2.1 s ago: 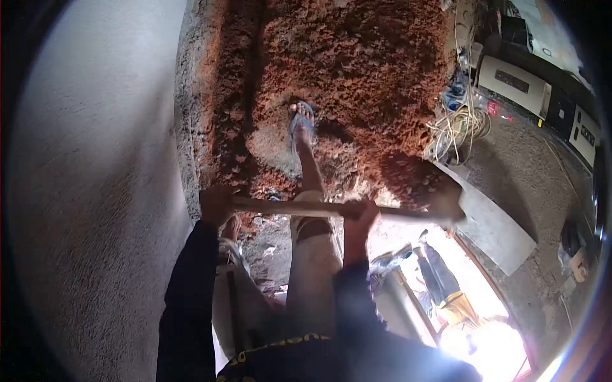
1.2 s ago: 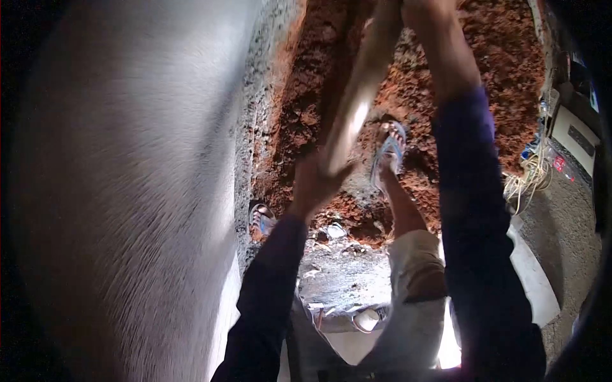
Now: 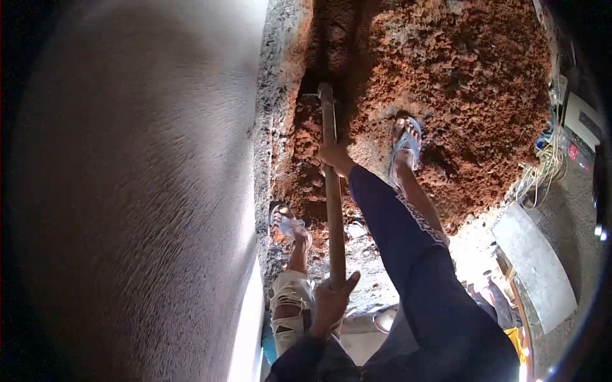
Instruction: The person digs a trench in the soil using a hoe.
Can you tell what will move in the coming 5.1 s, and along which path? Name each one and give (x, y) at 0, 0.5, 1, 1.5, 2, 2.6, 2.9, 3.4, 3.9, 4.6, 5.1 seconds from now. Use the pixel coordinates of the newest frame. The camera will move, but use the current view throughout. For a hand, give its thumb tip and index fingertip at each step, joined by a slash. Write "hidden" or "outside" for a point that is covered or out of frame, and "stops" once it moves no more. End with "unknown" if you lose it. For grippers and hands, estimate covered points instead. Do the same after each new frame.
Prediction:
wooden-handled hoe: (331, 167) (385, 204) (558, 311) (472, 277) (490, 148) (561, 149) hidden hidden hidden outside (351, 1)
left hand: (357, 274)/(347, 293) outside/(453, 351) unknown
right hand: (321, 140)/(319, 147) (340, 139)/(342, 147) (524, 228)/(521, 231) (497, 255)/(489, 257) (486, 160)/(489, 174) (578, 164)/(576, 167) unknown

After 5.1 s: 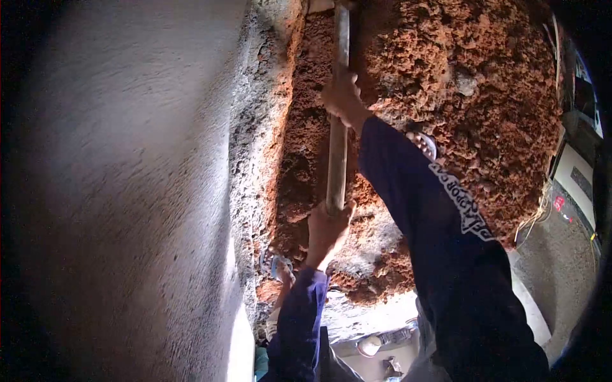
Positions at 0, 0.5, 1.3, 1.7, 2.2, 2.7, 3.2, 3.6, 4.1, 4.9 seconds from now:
wooden-handled hoe: (339, 95) (327, 148) (323, 115) (333, 148) (341, 40) (342, 49) (339, 57) (343, 111) (324, 199) (400, 298)
left hand: (351, 202)/(340, 212) (338, 277)/(325, 276) (341, 229)/(325, 234) (338, 297)/(325, 299) (340, 150)/(327, 153) (331, 170)/(318, 173) (334, 150)/(323, 158) (364, 239)/(349, 247) (345, 319)/(333, 326) unknown
right hand: (336, 106)/(333, 93) (317, 150)/(317, 146) (315, 67)/(321, 67) (342, 137)/(344, 137) (333, 11)/(339, 9) (336, 31)/(342, 30) (336, 32)/(337, 29) (326, 76)/(326, 80) (335, 146)/(340, 143) (350, 188)/(351, 192)

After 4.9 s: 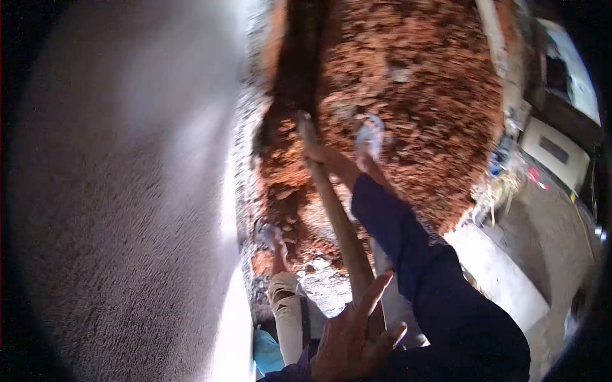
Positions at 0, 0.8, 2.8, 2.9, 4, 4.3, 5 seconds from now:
wooden-handled hoe: (322, 181) (493, 289) hidden (289, 130) (291, 166) (293, 206) (291, 226)
left hand: (397, 317)/(374, 273) outside/(354, 346) unknown
right hand: (304, 143)/(306, 146) (504, 252)/(498, 252) unknown

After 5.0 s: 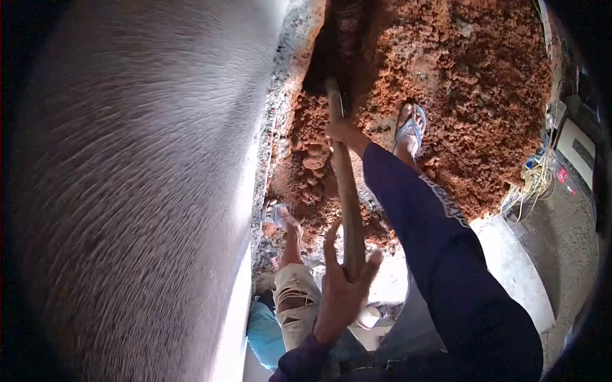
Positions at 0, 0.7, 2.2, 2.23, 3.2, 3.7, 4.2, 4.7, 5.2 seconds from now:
wooden-handled hoe: (341, 158) (536, 243) (393, 139) (384, 121) (327, 142) (326, 172) (343, 204) (498, 292) (490, 338)
right hand: (322, 129)/(326, 134) (480, 165)/(479, 171) (380, 135)/(384, 138) (370, 119)/(374, 121) (321, 112)/(324, 109) (317, 147)/(320, 137) (329, 162)/(330, 169) (458, 217)/(456, 228) (497, 324)/(504, 320)

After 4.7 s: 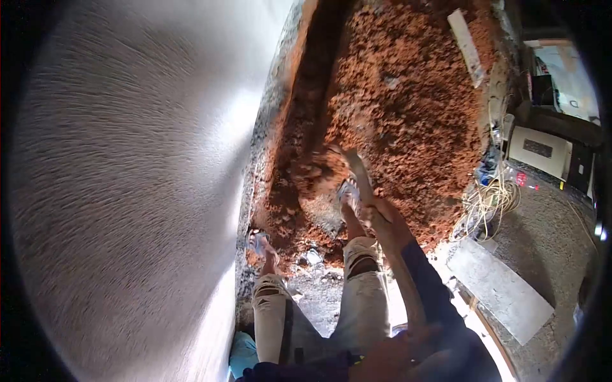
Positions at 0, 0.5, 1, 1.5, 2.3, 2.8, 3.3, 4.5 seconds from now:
wooden-handled hoe: (378, 222) (421, 289) (466, 326) (458, 311) (395, 376) outside outside outside
left hand: (436, 351)/(432, 316) (284, 303)/(276, 295) (390, 326)/(395, 319) (401, 373)/(394, 375) outside outside outside outside
right hand: (364, 201)/(364, 209) (427, 279)/(433, 275) (488, 306)/(479, 315) (470, 270)/(468, 272) (445, 326)/(447, 333) (411, 348)/(409, 349) (419, 350)/(412, 343) (401, 361)/(398, 358)

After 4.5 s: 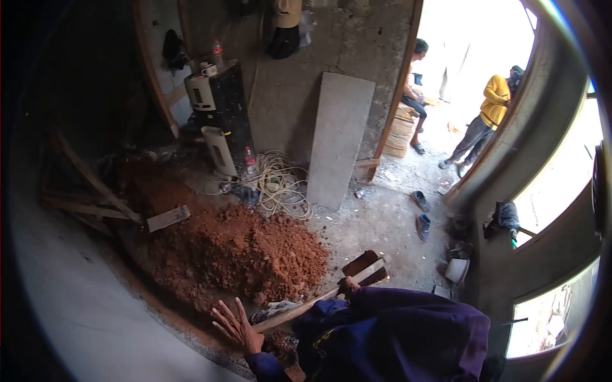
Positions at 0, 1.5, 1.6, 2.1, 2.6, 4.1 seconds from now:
wooden-handled hoe: (320, 300) (234, 349) (229, 349) (209, 328) (204, 328) (262, 327)
left hand: (259, 334)/(236, 298) outside outside (238, 371)/outside (227, 381)/outside outside
right hand: (336, 281)/(337, 283) (210, 310)/(216, 308) (204, 309)/(209, 308) (196, 297)/(199, 294) (195, 297)/(200, 296) (246, 302)/(247, 303)

